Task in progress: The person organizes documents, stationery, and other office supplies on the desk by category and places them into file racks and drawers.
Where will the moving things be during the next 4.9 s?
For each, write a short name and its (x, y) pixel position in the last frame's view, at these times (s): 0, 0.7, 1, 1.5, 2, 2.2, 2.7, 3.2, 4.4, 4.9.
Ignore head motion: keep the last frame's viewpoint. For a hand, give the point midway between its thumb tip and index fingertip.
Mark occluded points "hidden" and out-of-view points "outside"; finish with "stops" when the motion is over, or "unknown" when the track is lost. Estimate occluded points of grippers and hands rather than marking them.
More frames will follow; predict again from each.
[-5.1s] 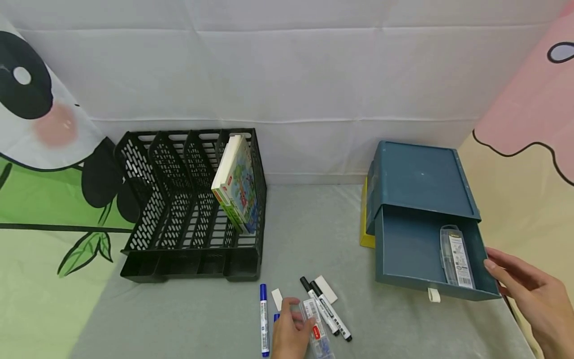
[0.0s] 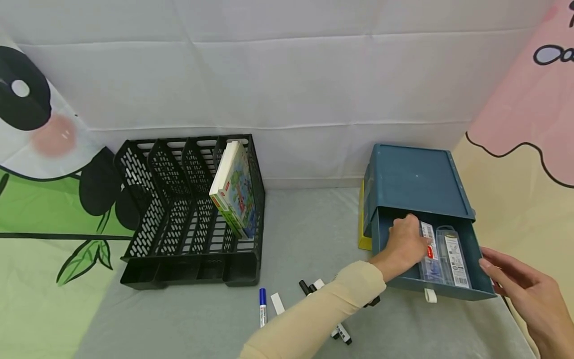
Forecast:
left hand: (419, 240) (419, 246) (418, 241) (417, 228) (413, 201) (406, 197) (400, 206) stops
right hand: (474, 253) (473, 253) (474, 253) (474, 254) (473, 253) (473, 253) (476, 260) (497, 284) (422, 292) (420, 285)

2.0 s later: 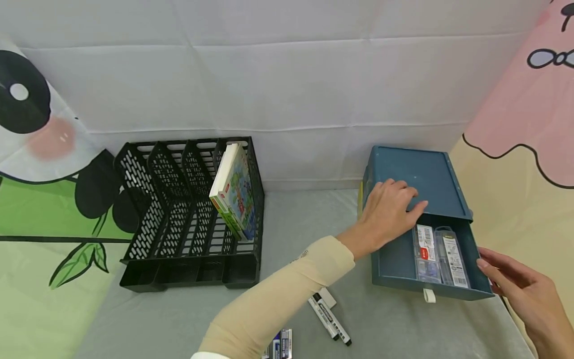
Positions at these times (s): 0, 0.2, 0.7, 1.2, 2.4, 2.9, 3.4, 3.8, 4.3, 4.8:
blue drawer with white pull tab: (428, 256) (428, 256) (428, 256) (428, 256) (428, 257) (428, 253) (424, 244) (421, 237) (417, 226) (416, 223)
left hand: (411, 202) (405, 198) (399, 207) stops
right hand: (471, 253) (471, 254) (475, 261) (495, 284) (422, 292) (419, 286) (411, 265) (410, 250) (406, 231) (405, 225)

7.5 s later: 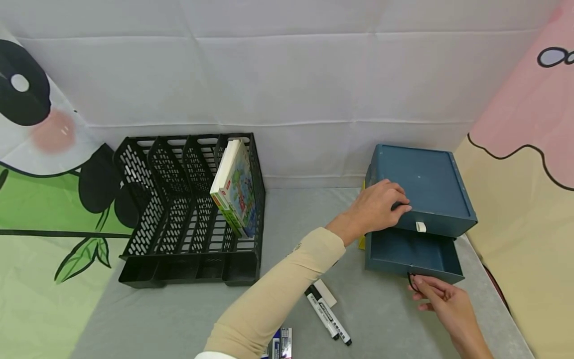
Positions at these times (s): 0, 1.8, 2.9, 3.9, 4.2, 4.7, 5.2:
left hand: (400, 208) (400, 208) (400, 208) (377, 211) (364, 221) (342, 242) (318, 263)
right hand: (404, 275) (425, 294) (453, 266) stops

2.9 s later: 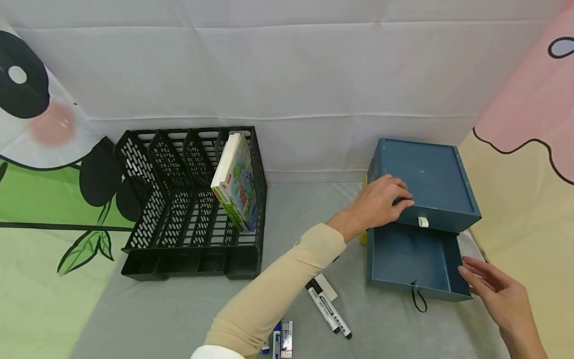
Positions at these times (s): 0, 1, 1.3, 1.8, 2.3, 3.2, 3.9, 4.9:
left hand: (402, 203) (379, 205) (366, 216) (343, 236) (319, 257) (304, 286) (305, 290) (312, 285)

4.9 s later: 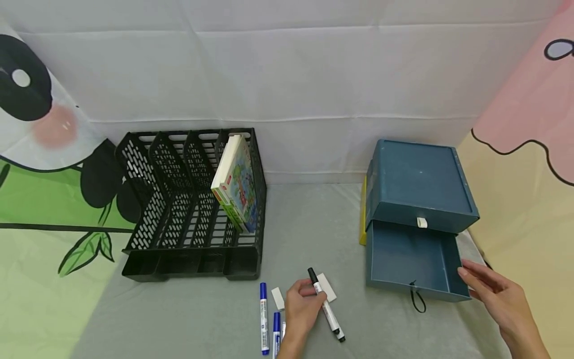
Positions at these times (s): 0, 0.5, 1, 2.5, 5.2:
white marker with black cap: (324, 301) (330, 288) (345, 279) (398, 268) hidden
left hand: (311, 286) (316, 271) (333, 260) (387, 249) unknown

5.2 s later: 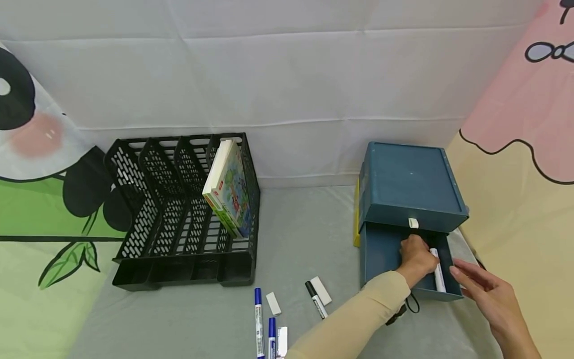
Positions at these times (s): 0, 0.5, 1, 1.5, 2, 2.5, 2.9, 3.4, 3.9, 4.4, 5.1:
white marker with black cap: (317, 301) (317, 301) (317, 301) (317, 301) (317, 301) (317, 301) (317, 301) (317, 301) (317, 301) (318, 313) (315, 315)

